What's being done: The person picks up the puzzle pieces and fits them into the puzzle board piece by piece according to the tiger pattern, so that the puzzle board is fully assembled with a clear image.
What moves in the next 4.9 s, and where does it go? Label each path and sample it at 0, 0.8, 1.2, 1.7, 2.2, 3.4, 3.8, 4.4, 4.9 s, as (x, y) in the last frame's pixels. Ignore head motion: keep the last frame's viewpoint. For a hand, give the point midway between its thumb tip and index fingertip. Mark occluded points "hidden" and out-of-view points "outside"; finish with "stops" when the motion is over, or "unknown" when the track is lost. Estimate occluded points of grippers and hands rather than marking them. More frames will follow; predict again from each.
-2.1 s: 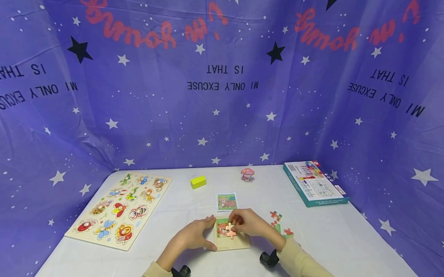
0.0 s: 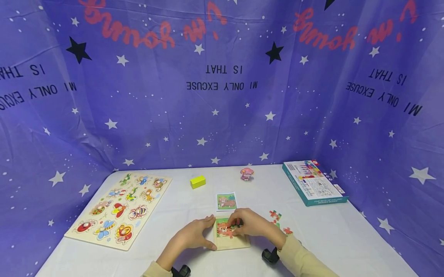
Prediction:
orange and teal edge puzzle piece: (275, 215) (275, 215) (275, 215) (275, 215) hidden (276, 214) (275, 214) (274, 214) (266, 214)
right hand: (229, 233) (229, 233) (228, 233) (229, 232) (245, 225) (276, 218) (276, 217) (274, 215) (266, 212)

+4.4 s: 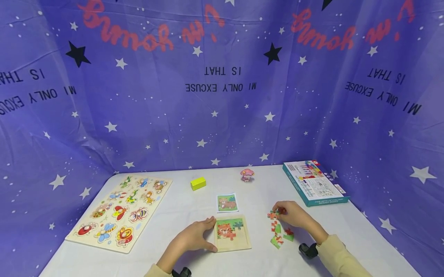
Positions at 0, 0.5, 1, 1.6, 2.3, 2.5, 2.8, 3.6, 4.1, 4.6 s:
orange and teal edge puzzle piece: (274, 215) (266, 215) (256, 216) (243, 223) (240, 230) stops
right hand: (275, 216) (266, 213) (257, 215) (243, 219) (239, 228) (238, 229) (237, 230) (238, 233) (239, 233) (248, 229)

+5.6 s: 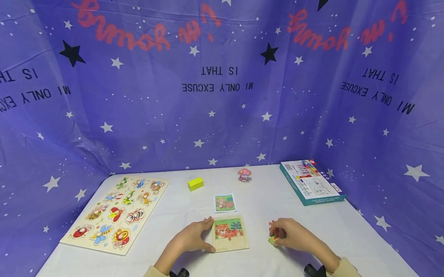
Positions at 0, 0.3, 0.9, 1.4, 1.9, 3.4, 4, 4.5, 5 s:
green corner puzzle piece with orange and white tip: (273, 241) (273, 241) (275, 241) (275, 242) (273, 242) (229, 239) (222, 242) stops
right hand: (271, 241) (272, 242) (274, 245) (275, 245) (274, 245) (226, 235) (220, 238) stops

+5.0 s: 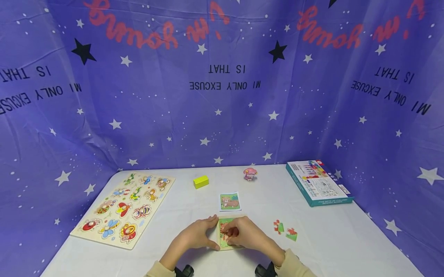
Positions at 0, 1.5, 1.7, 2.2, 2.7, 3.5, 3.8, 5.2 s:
right hand: (224, 240) (226, 237) (225, 238) (225, 237) (225, 238) (262, 225) (271, 224) (274, 225)

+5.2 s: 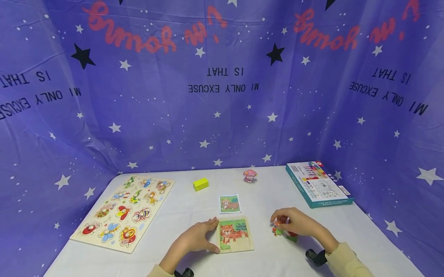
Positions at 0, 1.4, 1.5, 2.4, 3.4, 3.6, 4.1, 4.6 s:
green and orange edge puzzle piece: (277, 229) (237, 241) (236, 243) stops
right hand: (274, 227) (236, 240) (234, 242) (232, 243) (232, 245) (233, 245) (248, 237) (272, 234)

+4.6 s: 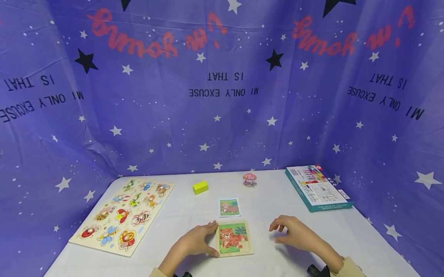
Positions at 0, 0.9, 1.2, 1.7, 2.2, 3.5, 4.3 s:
green and orange corner puzzle piece: hidden (291, 240) (291, 239) (290, 239) (280, 238) (244, 244) (243, 245)
right hand: (272, 238) (294, 242) (292, 241) (290, 240) (280, 236) (242, 243) (241, 243)

